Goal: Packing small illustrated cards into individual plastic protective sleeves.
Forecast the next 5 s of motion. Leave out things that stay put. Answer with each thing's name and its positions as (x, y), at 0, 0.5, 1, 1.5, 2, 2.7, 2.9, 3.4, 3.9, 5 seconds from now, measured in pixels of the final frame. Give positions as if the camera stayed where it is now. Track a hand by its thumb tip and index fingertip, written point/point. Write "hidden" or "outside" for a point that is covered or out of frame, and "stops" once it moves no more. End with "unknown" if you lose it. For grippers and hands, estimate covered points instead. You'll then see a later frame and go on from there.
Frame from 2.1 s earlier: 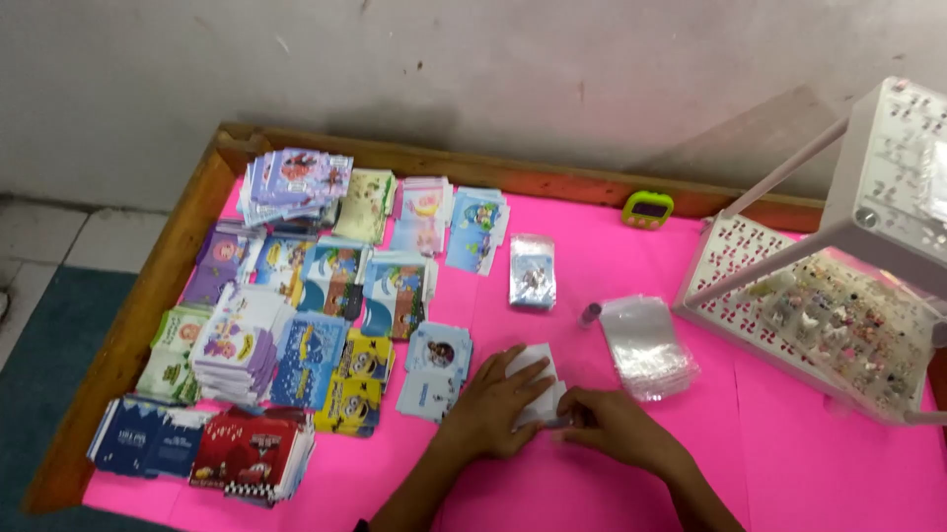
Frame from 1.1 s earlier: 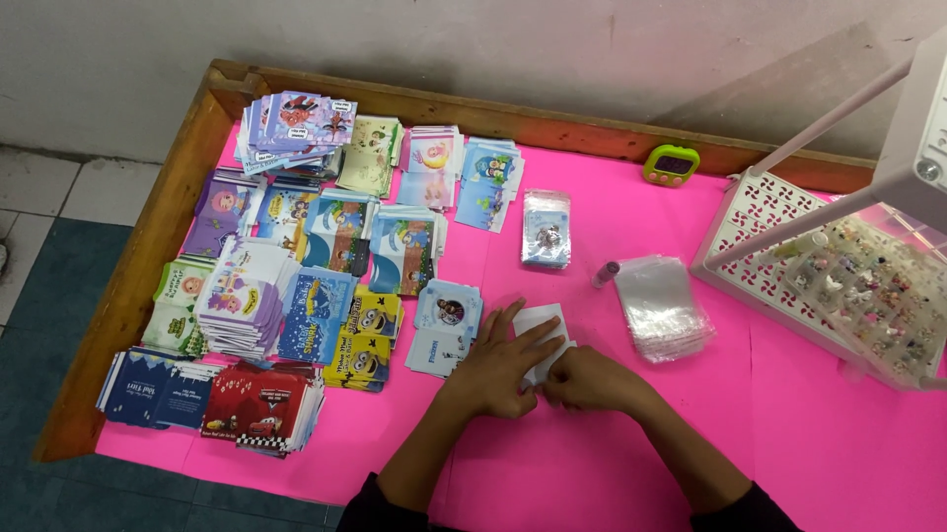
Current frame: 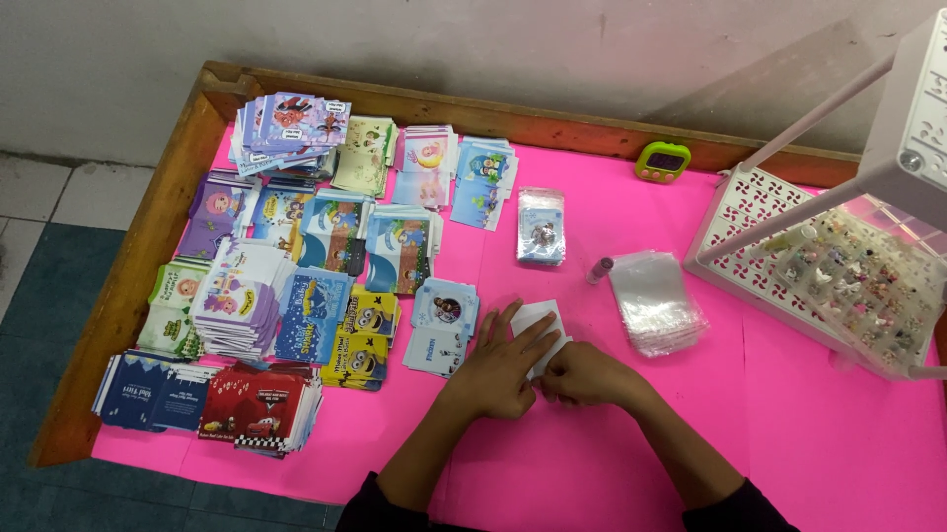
light blue illustrated folding card: (540, 340) (543, 344) (537, 340) (548, 347) (551, 357) (553, 364) stops
left hand: (522, 388)/(558, 334) (520, 392)/(555, 334) (522, 390)/(556, 334) (537, 388)/(558, 336) (545, 352)/(535, 340) (550, 354)/(548, 341) (548, 354)/(546, 343) (548, 356)/(548, 343) (547, 357)/(546, 344) (558, 347)/(551, 336)
right hand: (540, 385)/(551, 401) (581, 381)/(597, 397) (544, 386)/(557, 402) (594, 379)/(602, 397) (569, 367)/(585, 326) (572, 363)/(578, 342) (575, 343)/(576, 338) (557, 333)/(565, 352) (585, 343)/(594, 356) (571, 347)/(572, 344)

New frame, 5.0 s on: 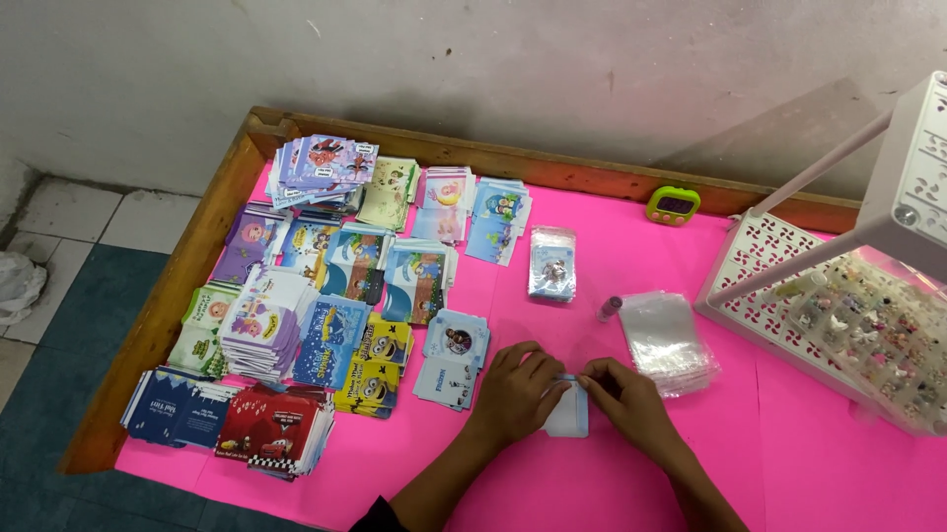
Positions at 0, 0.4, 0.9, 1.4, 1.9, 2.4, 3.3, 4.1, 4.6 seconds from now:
light blue illustrated folding card: (562, 406) (558, 423) (554, 437) (570, 425) (566, 436) (556, 433) (558, 428) (572, 387) (566, 363)
left hand: (567, 382)/(561, 371) (568, 385)/(561, 381) (565, 396)/(559, 396) (562, 399)/(554, 399) (570, 392)/(565, 389) (562, 380)/(562, 379) (562, 379)/(562, 380) (554, 362)/(553, 354) (544, 353)/(545, 347)
right hand: (581, 383)/(582, 380) (575, 385)/(571, 379) (571, 391)/(569, 398) (590, 378)/(588, 384) (576, 387)/(577, 385) (573, 394)/(567, 389) (574, 394)/(574, 397) (596, 372)/(594, 371) (584, 389)/(582, 363)

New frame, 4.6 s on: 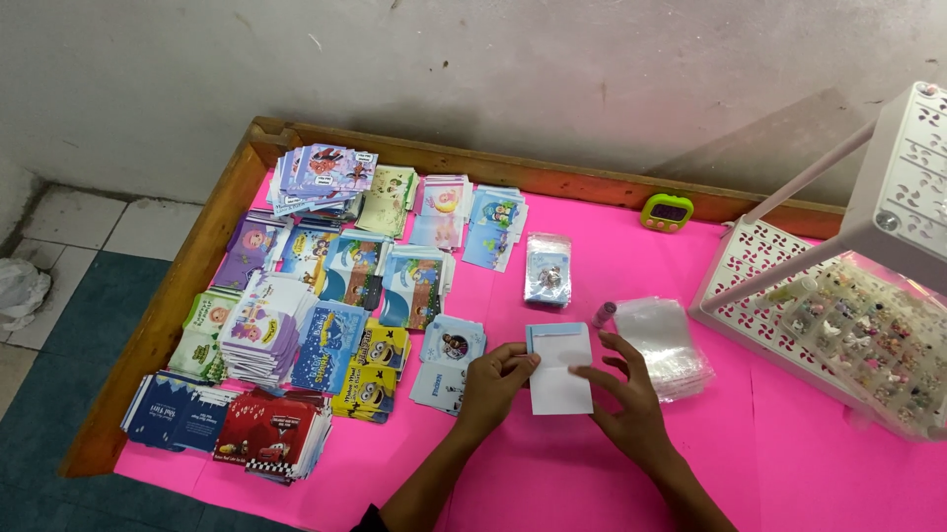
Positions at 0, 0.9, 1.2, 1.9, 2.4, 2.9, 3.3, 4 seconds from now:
light blue illustrated folding card: (559, 368) (577, 352) (586, 362) (566, 350) (586, 417) (567, 402) (565, 407) (567, 378)
left hand: (537, 359)/(538, 353) (556, 376)/(553, 353) (562, 381)/(561, 368) (542, 366)/(540, 348) (555, 388)/(566, 386) (558, 377)/(555, 373) (562, 384)/(560, 385) (553, 371)/(543, 359)
right hand: (577, 394)/(574, 368) (582, 383)/(619, 343) (576, 390)/(608, 352) (601, 376)/(628, 351) (581, 397)/(575, 377) (571, 392)/(569, 379) (572, 394)/(571, 398) (583, 383)/(585, 381)

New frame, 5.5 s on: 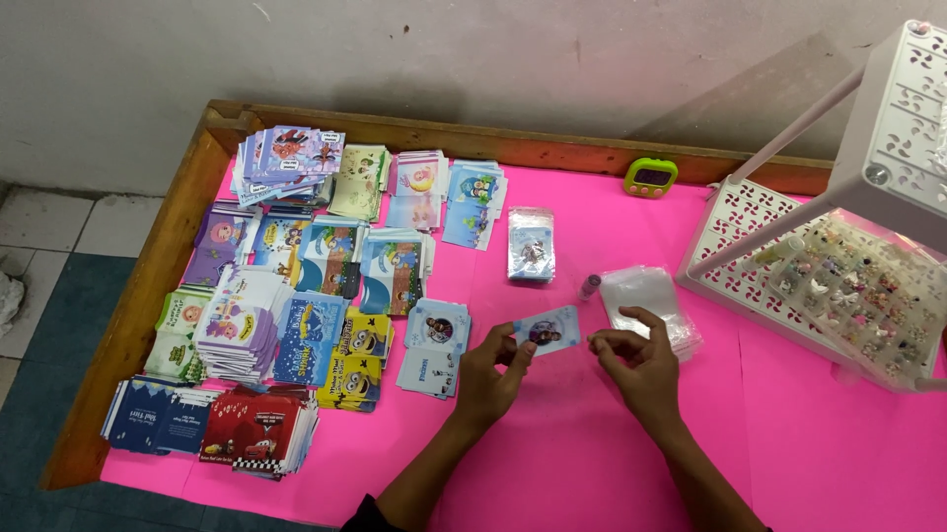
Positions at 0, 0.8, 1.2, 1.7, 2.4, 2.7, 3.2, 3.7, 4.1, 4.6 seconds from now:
light blue illustrated folding card: (546, 331) (557, 377) (548, 367) (558, 360) (549, 356) (553, 361) (560, 362) (577, 349) (555, 362) (555, 358)
clear plastic sleeve: hidden hidden hidden (638, 316) (553, 366) (509, 338) (506, 337) (505, 332) (517, 336) (531, 349)
left hand: (529, 342)/(525, 329) (556, 372)/(550, 372) (531, 345)/(529, 347) (549, 362)/(544, 341) (563, 395)/(565, 369) (513, 333)/(519, 311) (509, 331)/(510, 312) (508, 329)/(512, 316) (524, 334)/(534, 331) (536, 350)/(535, 332)
right hand: (599, 347)/(625, 308) (562, 372)/(557, 369) (582, 363)/(577, 358) (649, 317)/(658, 306) (562, 374)/(558, 362) (574, 364)/(564, 338) (569, 369)/(572, 345) (585, 356)/(599, 336) (563, 368)/(568, 347) (569, 363)/(568, 343)

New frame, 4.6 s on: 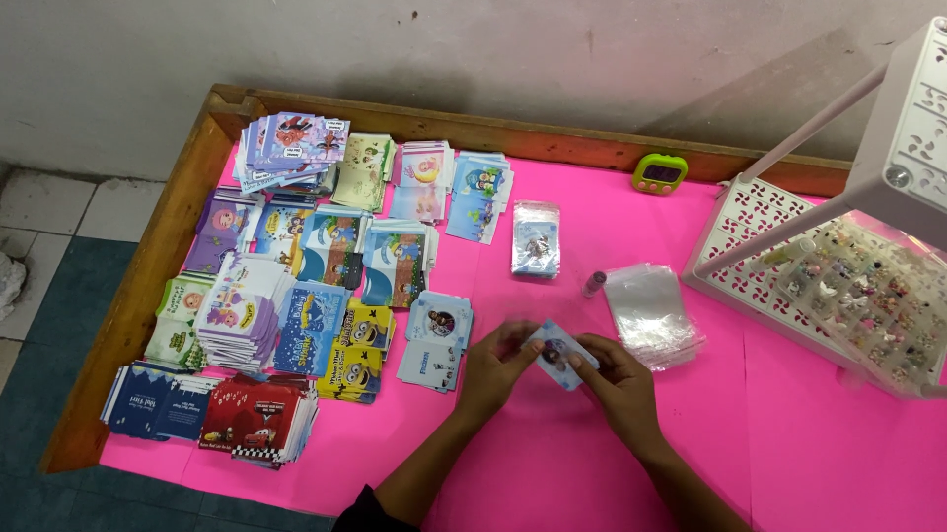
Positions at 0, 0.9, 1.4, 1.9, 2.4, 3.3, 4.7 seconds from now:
light blue illustrated folding card: (559, 355) (552, 341) (558, 338) (561, 339) (560, 338) (563, 337) (570, 337)
clear plastic sleeve: (536, 344) (547, 336) (562, 342) (572, 347) (571, 348) (575, 347) (573, 326)
left hand: (541, 346)/(540, 327) (549, 354)/(541, 321) (538, 344)/(529, 326) (543, 349)/(536, 347) (540, 348)/(536, 345) (537, 344)/(535, 341) (544, 349)/(547, 336)
right hand: (574, 359)/(573, 339) (576, 361)/(582, 340) (577, 360)/(575, 336) (578, 360)/(581, 358) (576, 361)/(575, 350) (577, 359)/(585, 358) (581, 359)/(579, 359)

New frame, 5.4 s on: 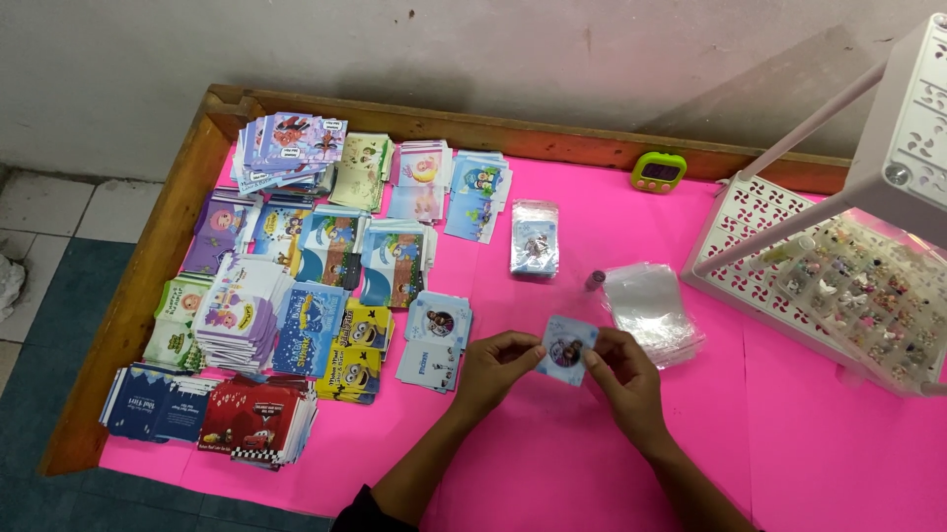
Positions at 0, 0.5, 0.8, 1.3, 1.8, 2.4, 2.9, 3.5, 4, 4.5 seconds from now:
light blue illustrated folding card: (567, 350) (570, 366) (570, 366) (569, 368) (568, 371) (558, 338) (566, 332) (579, 352) (582, 361) (577, 365)
clear plastic sleeve: (573, 334) (578, 354) (577, 353) (578, 356) (575, 362) (558, 329) (567, 321) (584, 340) (590, 351) (586, 358)
right hand: (588, 356)/(589, 340) (606, 345)/(593, 336) (586, 346)/(589, 334) (583, 347)/(589, 340) (584, 350)/(588, 342) (571, 358)/(574, 353) (575, 357)/(577, 354) (572, 356)/(575, 355) (605, 343)/(615, 319) (605, 343)/(599, 337)

